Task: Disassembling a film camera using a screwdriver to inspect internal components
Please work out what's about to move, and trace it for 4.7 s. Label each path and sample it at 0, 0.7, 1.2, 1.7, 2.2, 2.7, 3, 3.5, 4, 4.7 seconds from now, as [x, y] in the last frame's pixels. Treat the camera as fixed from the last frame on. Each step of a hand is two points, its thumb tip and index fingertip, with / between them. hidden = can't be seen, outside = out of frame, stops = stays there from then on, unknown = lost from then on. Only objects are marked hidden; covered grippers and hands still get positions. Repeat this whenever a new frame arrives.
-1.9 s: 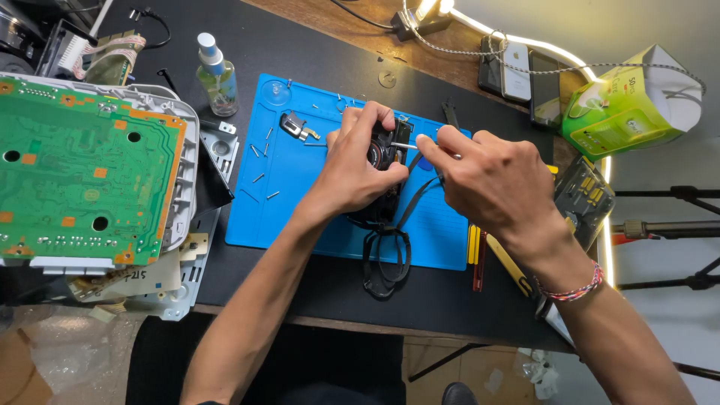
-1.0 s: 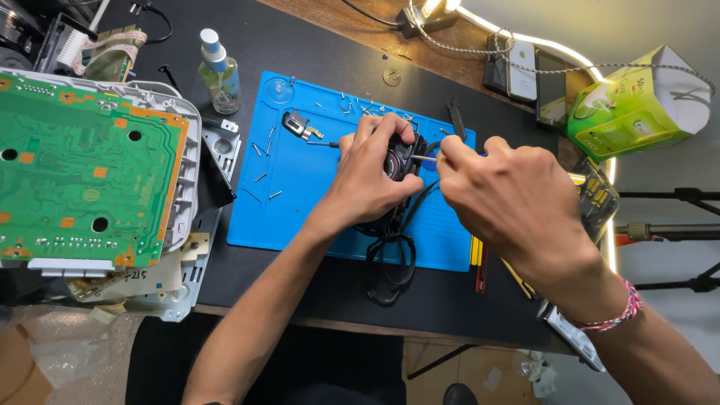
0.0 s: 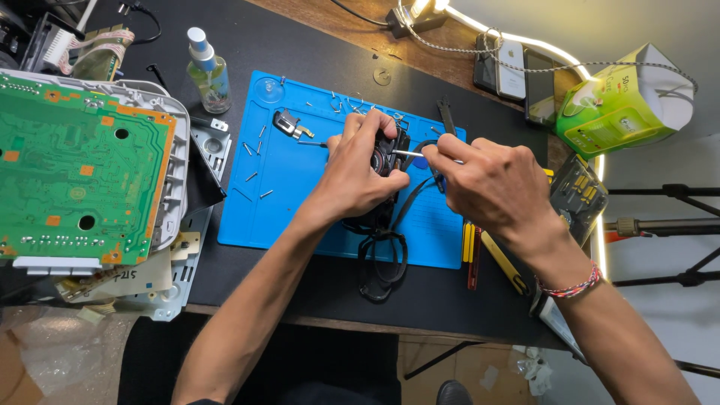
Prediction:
black film camera: [385, 171] [384, 172] [386, 173] [429, 167] [439, 175] [443, 170] [443, 168] [445, 169] [441, 164] [432, 165]
yellow and black handled screwdriver: [447, 160] [460, 152] [421, 186] [451, 175] [468, 170] [472, 165] [478, 164] [485, 163] [488, 161] [475, 163]
left hand: [397, 174]/[390, 142] [402, 177]/[395, 135] [399, 178]/[396, 139] [441, 184]/[422, 116] [431, 208]/[446, 119] [443, 204]/[452, 111] [433, 214]/[436, 124] [426, 205]/[428, 120] [421, 190]/[419, 117] [414, 199]/[414, 127]
right hand: [457, 151]/[438, 162] [451, 148]/[438, 134] [403, 157]/[395, 124] [448, 158]/[444, 109] [451, 156]/[447, 113] [458, 148]/[450, 112] [460, 150]/[453, 113] [467, 151]/[453, 121] [467, 148]/[460, 108] [460, 146]/[450, 111]

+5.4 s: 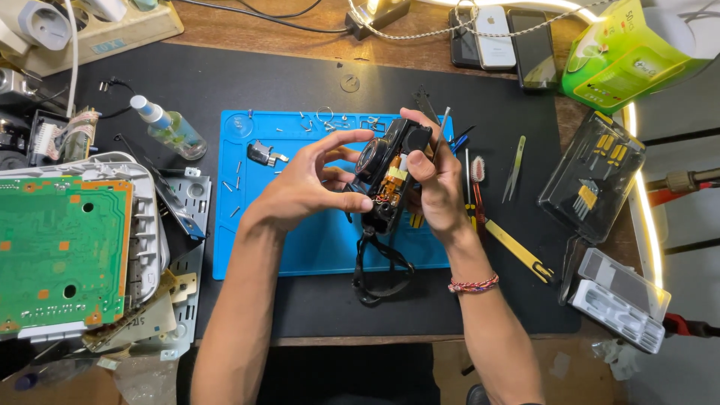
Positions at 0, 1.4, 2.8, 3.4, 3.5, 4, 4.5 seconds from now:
black film camera: [390, 173] [384, 184] [385, 178] [385, 184] stops
left hand: [369, 210]/[367, 134] [365, 214]/[375, 146] stops
right hand: [402, 150]/[395, 107] [400, 166]/[393, 122] [402, 164]/[397, 120] [390, 188]/[401, 109] [391, 187]/[402, 109] [391, 192]/[399, 109] [407, 187]/[407, 114]

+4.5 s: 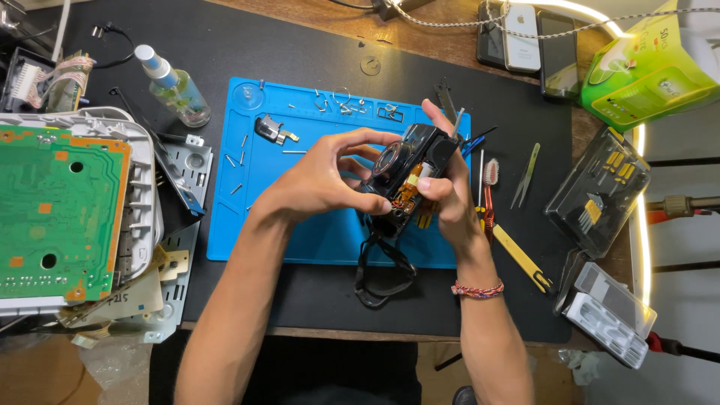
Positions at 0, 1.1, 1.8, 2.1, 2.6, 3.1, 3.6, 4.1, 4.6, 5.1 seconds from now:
black film camera: [407, 180] [438, 166] [419, 159] [426, 160] [400, 179] [392, 167] [390, 167] [391, 163] [395, 166] [399, 167]
yellow and black handled screwdriver: [442, 169] [473, 115] [470, 149] [477, 144] [463, 153] [461, 181] [458, 177] [459, 178] [454, 175] [461, 182]
left hand: [385, 212]/[397, 140] [392, 163]/[396, 115] [404, 176]/[388, 99] [401, 162]/[399, 106] [406, 185]/[401, 90] [402, 184]/[384, 67] [396, 172]/[387, 79] [389, 160]/[390, 95] [391, 155]/[392, 119] [407, 178]/[386, 71]
right hand: [427, 185]/[434, 108] [474, 138]/[427, 121] [445, 146]/[444, 145] [471, 138]/[452, 136] [441, 134]/[421, 119] [409, 213]/[420, 132] [417, 192]/[413, 136] [422, 178]/[403, 159] [422, 172]/[407, 174] [417, 202]/[415, 135]

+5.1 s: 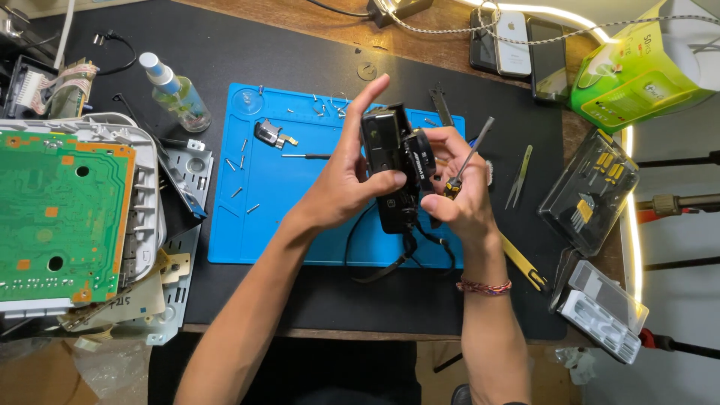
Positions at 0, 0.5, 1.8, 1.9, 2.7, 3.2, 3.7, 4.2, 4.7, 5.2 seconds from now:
black film camera: [396, 166] [425, 171] [409, 131] [412, 123] [368, 121] [391, 145] [382, 159] [385, 166] [383, 160] [394, 151]
yellow and black handled screwdriver: [457, 180] [477, 187] [451, 157] [464, 166] [459, 167] [515, 120] [458, 150] [463, 148] [487, 129] [543, 117]
left hand: [404, 176]/[382, 73] [403, 214]/[428, 119] [393, 177]/[398, 74] [399, 167]/[404, 62] [390, 157]/[340, 49] [403, 191]/[362, 72] [388, 194]/[365, 77] [393, 201]/[377, 81] [382, 197]/[374, 99] [401, 203]/[388, 109]
right hand: [414, 200]/[411, 135] [450, 163]/[455, 165] [404, 179]/[416, 131] [407, 171]/[422, 122] [465, 148]/[435, 147] [543, 163]/[536, 141] [495, 208]/[482, 155] [477, 179]/[453, 189] [498, 167]/[471, 179] [527, 163]/[490, 172]

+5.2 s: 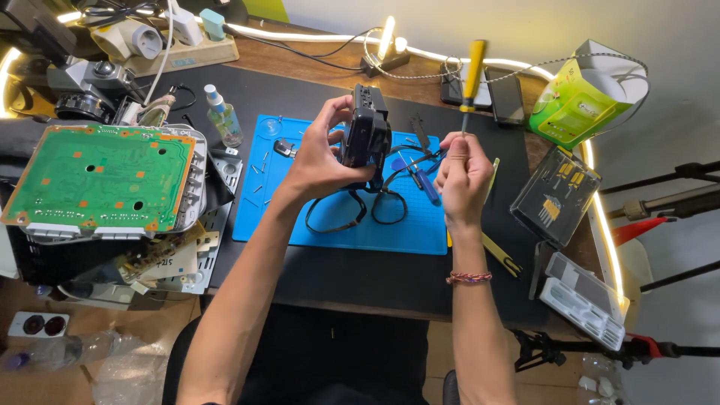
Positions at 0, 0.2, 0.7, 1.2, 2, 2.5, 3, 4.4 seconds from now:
black film camera: [367, 130] [370, 130] [380, 137] [386, 142] [388, 151] [379, 153] [359, 138] [360, 167]
yellow and black handled screwdriver: [467, 104] [459, 106] [470, 119] [436, 131] [475, 124] [436, 125] [421, 137] [377, 109]
left hand: [375, 169]/[361, 102] [378, 169]/[363, 102] [381, 178]/[375, 110] [380, 181]/[382, 117] [379, 188]/[387, 124] [379, 178]/[375, 117] [351, 153]/[353, 154] [336, 178]/[327, 185]
right hand: [462, 136]/[439, 147] [466, 138]/[443, 148] [460, 140]/[443, 148] [456, 143]/[440, 151] [462, 148]/[450, 153] [452, 145]/[435, 150] [440, 154]/[427, 166] [336, 223]/[379, 113]

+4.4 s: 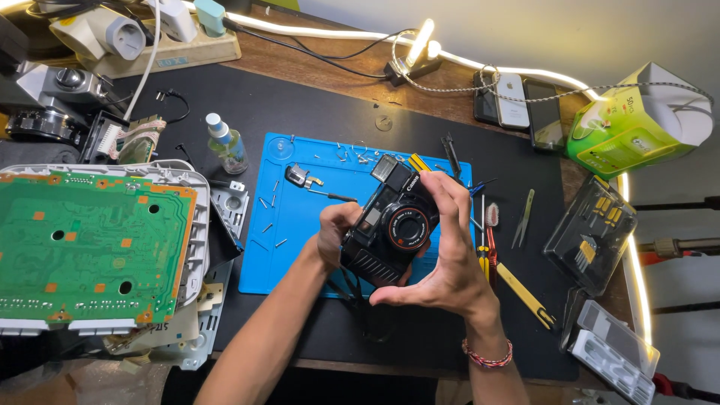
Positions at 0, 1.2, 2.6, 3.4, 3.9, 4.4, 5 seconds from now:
black film camera: [393, 223] [402, 210] [417, 215] [417, 220] [420, 222] [416, 222] [418, 229]
left hand: [358, 223]/[346, 229] [417, 222]/[393, 161] [430, 226]/[410, 185] [441, 230]/[402, 170] [437, 240]/[405, 177] [429, 245]/[422, 171] [429, 263]/[428, 172]
right hand: [369, 305]/[427, 171] [417, 252]/[420, 185] [443, 245]/[428, 186] [435, 262]/[429, 198] [441, 238]/[428, 195] [439, 240]/[444, 198] [441, 253]/[448, 201]

